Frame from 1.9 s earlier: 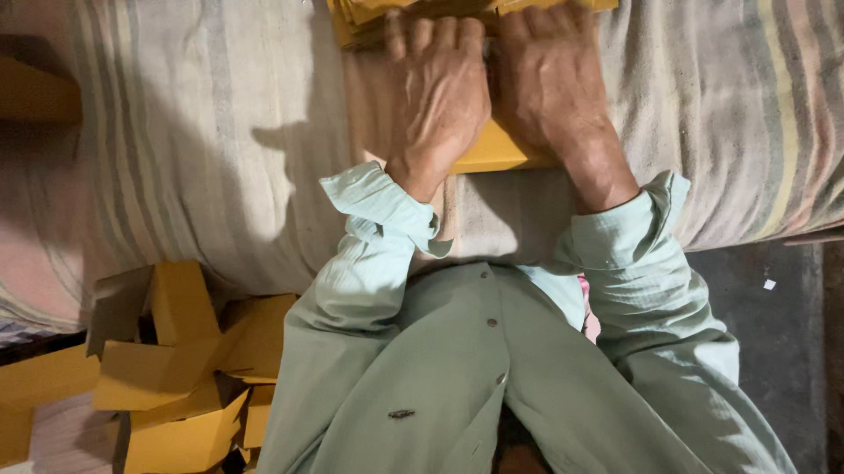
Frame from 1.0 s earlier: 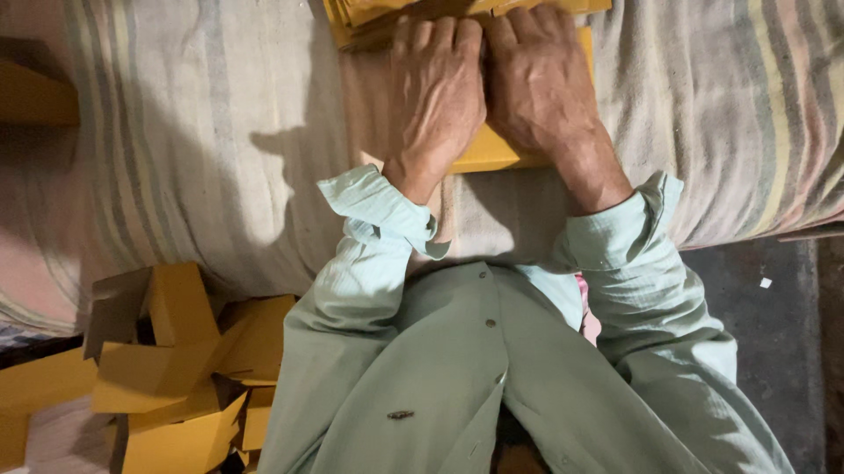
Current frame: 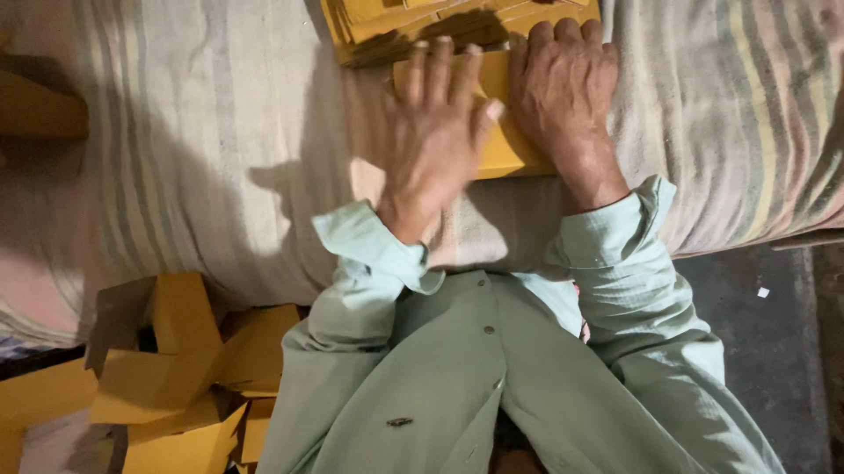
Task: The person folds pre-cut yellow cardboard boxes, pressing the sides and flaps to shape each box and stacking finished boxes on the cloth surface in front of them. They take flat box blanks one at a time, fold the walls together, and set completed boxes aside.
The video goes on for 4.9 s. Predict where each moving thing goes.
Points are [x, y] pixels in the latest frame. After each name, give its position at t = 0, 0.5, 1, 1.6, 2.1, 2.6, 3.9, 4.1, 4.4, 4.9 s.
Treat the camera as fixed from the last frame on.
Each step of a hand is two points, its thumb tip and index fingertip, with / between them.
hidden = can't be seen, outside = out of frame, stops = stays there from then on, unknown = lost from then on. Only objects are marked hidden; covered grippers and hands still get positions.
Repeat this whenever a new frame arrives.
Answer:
left hand: [495, 105]/[466, 50] [513, 186]/[481, 64] [464, 192]/[438, 81] [482, 185]/[443, 84] [463, 194]/[451, 92] [490, 187]/[463, 87] [472, 146]/[442, 87] [456, 148]/[419, 84] [495, 141]/[468, 88] [476, 140]/[446, 90]
right hand: [526, 41]/[544, 58] [509, 103]/[543, 42] [469, 173]/[490, 88] [497, 179]/[535, 80] [457, 177]/[469, 111] [495, 168]/[521, 89] [482, 164]/[487, 107] [515, 158]/[543, 89] [495, 159]/[495, 104] [483, 164]/[508, 105]

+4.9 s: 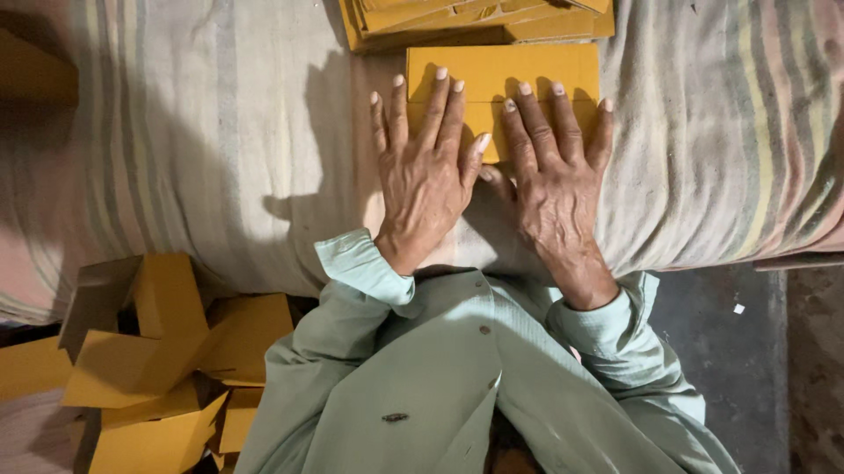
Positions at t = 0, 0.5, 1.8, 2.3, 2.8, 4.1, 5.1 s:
yellow cardboard box: [502, 105] [505, 108] [506, 116] [536, 120] [509, 138] [486, 128] [492, 133]
left hand: [481, 141]/[454, 87] [444, 117]/[440, 82] [409, 89]/[431, 84] [471, 159]/[412, 40] [437, 190]/[399, 112] [353, 103]/[388, 57] [418, 108]/[414, 65]
right hand: [486, 164]/[515, 107] [553, 110]/[565, 80] [590, 100]/[571, 93] [613, 130]/[604, 92] [555, 180]/[551, 175] [382, 131]/[401, 69] [412, 109]/[433, 76]

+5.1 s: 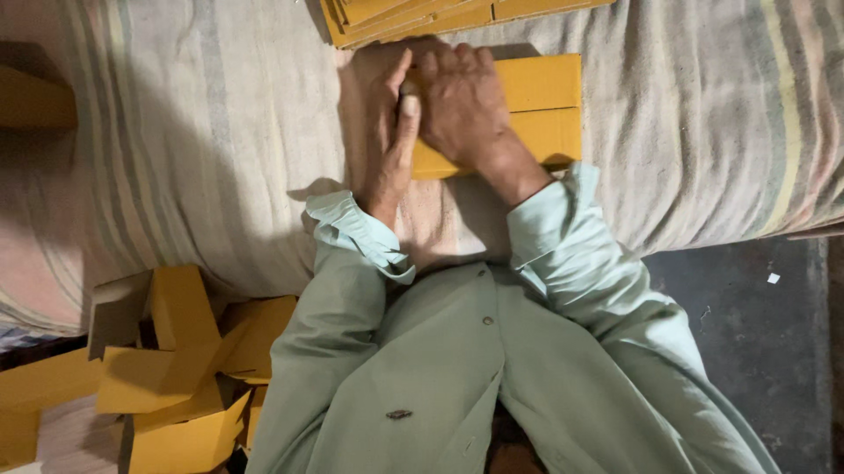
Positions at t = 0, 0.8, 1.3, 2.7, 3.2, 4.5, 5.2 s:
left hand: [413, 98]/[406, 51] [518, 117]/[496, 64] [475, 176]/[463, 96] [461, 124]/[435, 69] [478, 55]/[465, 58] [480, 51]/[461, 61] [477, 48]/[453, 46]
right hand: [409, 97]/[428, 60] [537, 81]/[552, 35] [487, 173]/[508, 92] [532, 119]/[565, 55] [495, 54]/[512, 54] [505, 50]/[527, 57] [510, 56]/[528, 53]

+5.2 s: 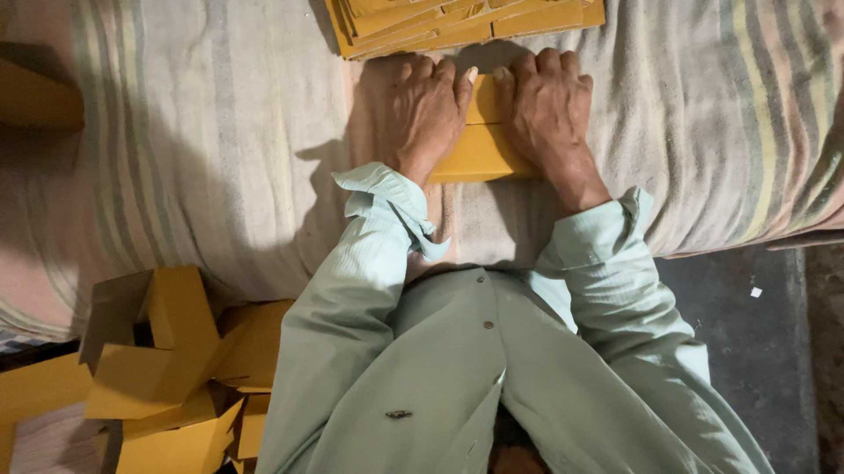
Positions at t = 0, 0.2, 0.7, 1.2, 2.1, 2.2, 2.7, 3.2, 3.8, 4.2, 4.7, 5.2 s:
left hand: [473, 66]/[451, 64] [459, 73]/[454, 68] [459, 137]/[448, 93] [469, 187]/[442, 118] [466, 192]/[456, 113] [458, 194]/[435, 111] [467, 194]/[459, 111] [473, 136]/[453, 88] [464, 109]/[451, 60] [462, 96]/[464, 79] [467, 75]/[467, 61] [468, 87]/[464, 73]
right hand: [504, 74]/[522, 72] [514, 92]/[530, 49] [483, 138]/[498, 82] [487, 183]/[525, 103] [502, 162]/[501, 112] [506, 164]/[523, 106] [477, 182]/[489, 112] [479, 150]/[502, 90] [492, 112]/[518, 56] [479, 89]/[489, 69] [475, 92]/[486, 74] [474, 89]/[486, 81]

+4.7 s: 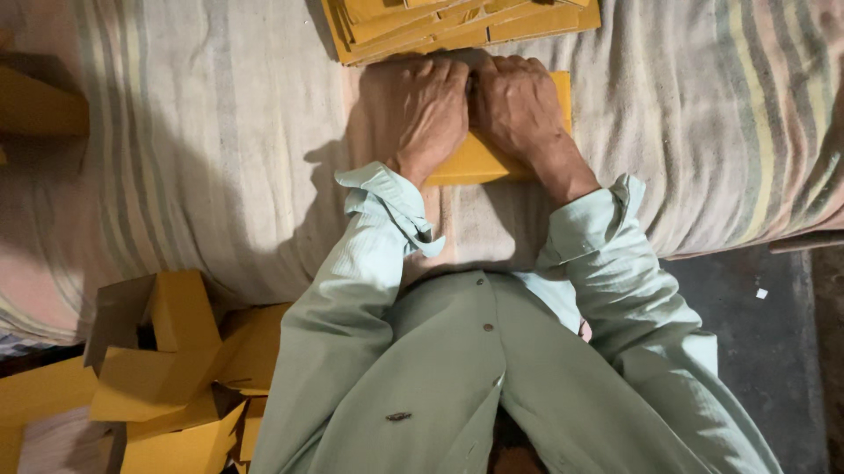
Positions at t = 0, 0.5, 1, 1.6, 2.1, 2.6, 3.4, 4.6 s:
left hand: [466, 78]/[465, 65] [467, 90]/[463, 77] [469, 78]/[458, 81] [482, 83]/[481, 75] [479, 69]/[468, 76] [478, 72]/[461, 73] [463, 79]/[460, 69] [460, 59]/[448, 43]
right hand: [474, 95]/[485, 78] [472, 92]/[484, 84] [480, 89]/[494, 83] [496, 68]/[506, 69] [484, 77]/[497, 76] [488, 73]/[506, 75] [475, 72]/[497, 76] [481, 81]/[490, 74]

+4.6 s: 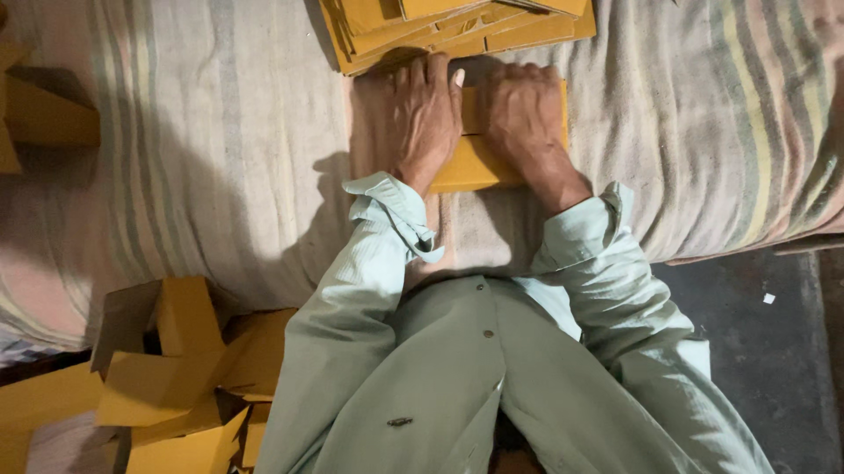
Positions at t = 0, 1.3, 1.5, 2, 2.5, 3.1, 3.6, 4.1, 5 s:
yellow cardboard box: [485, 136] [489, 137] [489, 136] [489, 135] [489, 134] [488, 135] [489, 136] [493, 134] [507, 77]
left hand: [460, 68]/[448, 53] [471, 76]/[455, 89] [475, 82]/[460, 84] [458, 133]/[443, 86] [465, 193]/[453, 123] [451, 194]/[436, 120] [447, 194]/[439, 130] [458, 195]/[447, 130] [394, 145]/[382, 115]
right hand: [481, 90]/[490, 83] [501, 82]/[517, 78] [501, 87]/[521, 76] [518, 119]/[536, 66] [489, 190]/[509, 115] [494, 187]/[523, 111] [510, 180]/[521, 121] [512, 165]/[545, 105] [579, 119]/[567, 94]

